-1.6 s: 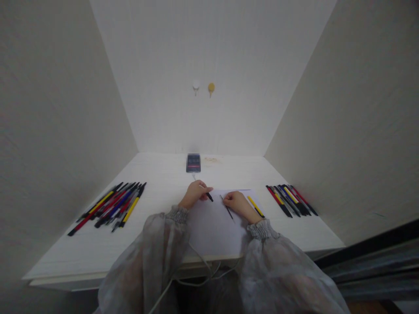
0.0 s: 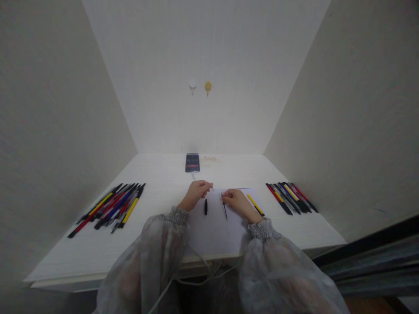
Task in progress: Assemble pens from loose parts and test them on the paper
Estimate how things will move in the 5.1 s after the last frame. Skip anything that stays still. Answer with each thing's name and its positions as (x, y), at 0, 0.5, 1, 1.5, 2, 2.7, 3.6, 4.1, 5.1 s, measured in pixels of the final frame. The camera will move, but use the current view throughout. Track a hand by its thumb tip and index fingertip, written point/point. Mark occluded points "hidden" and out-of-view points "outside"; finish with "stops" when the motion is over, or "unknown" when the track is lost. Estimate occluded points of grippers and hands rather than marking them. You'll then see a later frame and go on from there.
small metal pen spring: (213, 188) (214, 195) (216, 201) (217, 207) stops
left hand: (213, 184)/(211, 191) (222, 203)/(219, 205) (219, 203)/(217, 205) (217, 194)/(214, 197) (209, 201)/(206, 195) (210, 203)/(208, 200) (220, 195)/(218, 198) (221, 196)/(219, 199) (227, 198)/(224, 202)
right hand: (224, 199)/(222, 200) (231, 200)/(230, 201) (232, 193)/(231, 195) (234, 188)/(233, 192) (239, 182)/(237, 187) (239, 182)/(237, 187) (244, 203)/(243, 203) (247, 206)/(245, 207) (225, 201)/(225, 202)

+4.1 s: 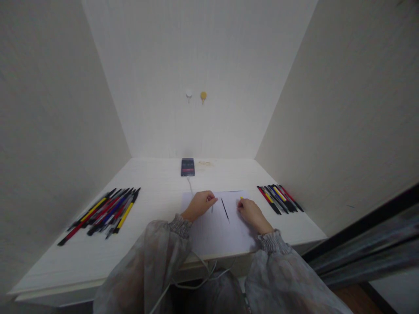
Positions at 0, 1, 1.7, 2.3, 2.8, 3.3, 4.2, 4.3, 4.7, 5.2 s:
yellow pen barrel with black clicker: (244, 203) (250, 207) (245, 203) (226, 203) (226, 203) (227, 202) (238, 203) (238, 202) hidden hidden
left hand: (217, 199)/(215, 202) (222, 200)/(220, 205) (220, 198)/(219, 197) (219, 193)/(218, 191) (220, 195)/(221, 193) (216, 189)/(216, 189) (207, 198)/(202, 198) (207, 199)/(202, 198) (218, 210)/(212, 206) (216, 204)/(215, 204)
right hand: (241, 208)/(239, 208) (220, 203)/(220, 204) (244, 201)/(244, 203) (224, 200)/(225, 202) (223, 200)/(224, 202) (225, 198)/(226, 200) (238, 202)/(239, 203) (238, 200)/(239, 202) (225, 208)/(226, 208) (226, 208)/(226, 207)

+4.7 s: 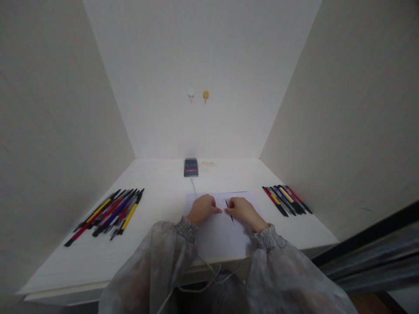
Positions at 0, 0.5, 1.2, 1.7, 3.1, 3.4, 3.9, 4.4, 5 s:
black pen grip and tip section: (198, 215) (198, 215) (198, 215) (198, 215) (199, 212) (199, 210) (203, 187) (206, 188) (215, 192)
thin dark ink refill: (229, 210) (227, 207) (219, 204) (219, 203) (221, 195) (221, 196) (218, 203) (218, 202) (221, 198)
left hand: (221, 211)/(215, 207) (218, 205)/(218, 205) (212, 184)/(213, 187) (214, 186)/(215, 189) (208, 205)/(199, 203) (208, 204)/(200, 203) (200, 177)/(202, 185) (202, 178)/(204, 185) (215, 187)/(215, 191)
right hand: (228, 209)/(230, 209) (229, 209)/(230, 208) (219, 206)/(221, 205) (219, 206)/(220, 205) (220, 198)/(221, 198) (220, 198)/(221, 198) (217, 205)/(217, 205) (216, 205)/(217, 206) (220, 199)/(223, 198)

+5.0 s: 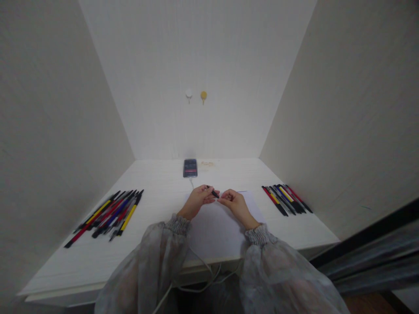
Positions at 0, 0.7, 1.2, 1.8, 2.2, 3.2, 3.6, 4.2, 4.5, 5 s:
yellow pen barrel with black clicker: hidden hidden (242, 206) (240, 195) (240, 196) (233, 195) (231, 194) (230, 195) stops
thin dark ink refill: (219, 198) (221, 195) (214, 182) (218, 185) (217, 187) (217, 190) hidden hidden hidden hidden
left hand: (213, 187)/(214, 191) (216, 198)/(214, 195) (209, 188)/(207, 186) (210, 189)/(209, 188) (209, 190)/(209, 188) (212, 190)/(209, 187) (211, 189)/(208, 188) (211, 188)/(207, 187) (212, 190)/(209, 189) (214, 191)/(211, 189)
right hand: (219, 199)/(222, 198) (233, 191)/(233, 187) (244, 208)/(247, 206) (244, 200)/(244, 202) (243, 200)/(243, 201) (238, 198)/(235, 197) (237, 197)/(233, 196) (236, 198)/(232, 197) (236, 198)/(233, 195) (231, 201)/(230, 198)

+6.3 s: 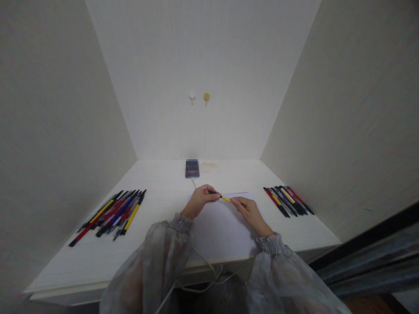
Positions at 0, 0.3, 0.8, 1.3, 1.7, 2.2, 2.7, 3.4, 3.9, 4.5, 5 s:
yellow pen barrel with black clicker: (232, 201) (234, 202) (233, 203) (233, 203) (233, 203) (233, 203) (234, 209) (235, 189) (249, 183) (238, 182) (232, 195)
black pen grip and tip section: (215, 194) (215, 194) (215, 195) (215, 196) (215, 196) (216, 197) (217, 201) (220, 195) (236, 194) (219, 190) (216, 200)
left hand: (220, 196)/(216, 192) (220, 197)/(216, 193) (220, 199)/(217, 194) (220, 199)/(217, 194) (221, 200)/(216, 193) (222, 201)/(216, 192) (223, 206)/(218, 195) (223, 198)/(218, 191) (212, 204)/(211, 197) (215, 208)/(212, 197) (213, 215)/(211, 196)
right hand: (232, 203)/(231, 205) (231, 205)/(231, 209) (230, 206)/(232, 203) (231, 202)/(231, 207) (231, 203)/(230, 207) (231, 204)/(231, 207) (233, 203)/(232, 213) (223, 189)/(221, 195) (245, 174)/(241, 183) (220, 185)/(224, 188) (216, 197)/(217, 199)

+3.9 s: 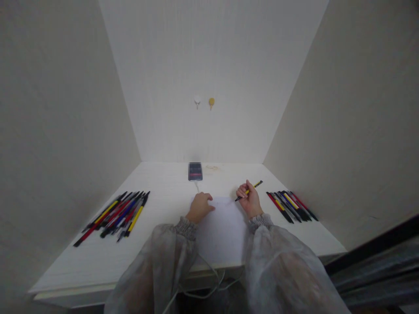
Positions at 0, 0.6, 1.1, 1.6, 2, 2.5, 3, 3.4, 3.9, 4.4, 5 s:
yellow pen barrel with black clicker: (252, 188) (241, 186) (235, 199) (233, 201) (234, 200) (242, 197) (249, 193) (245, 193) (253, 195) stops
black pen grip and tip section: (239, 198) (222, 193) (219, 203) (218, 205) (220, 207) (228, 187) (230, 185) (228, 199) (237, 203) stops
left hand: (215, 207)/(213, 200) (218, 211)/(215, 200) (216, 218)/(214, 199) stops
right hand: (248, 178)/(244, 187) (223, 189)/(228, 191) (219, 201)/(220, 202) (219, 202)/(220, 205) (219, 203)/(221, 206) (229, 189)/(228, 188) (237, 185)/(238, 187) (251, 180)/(241, 186) (260, 185)/(253, 187) stops

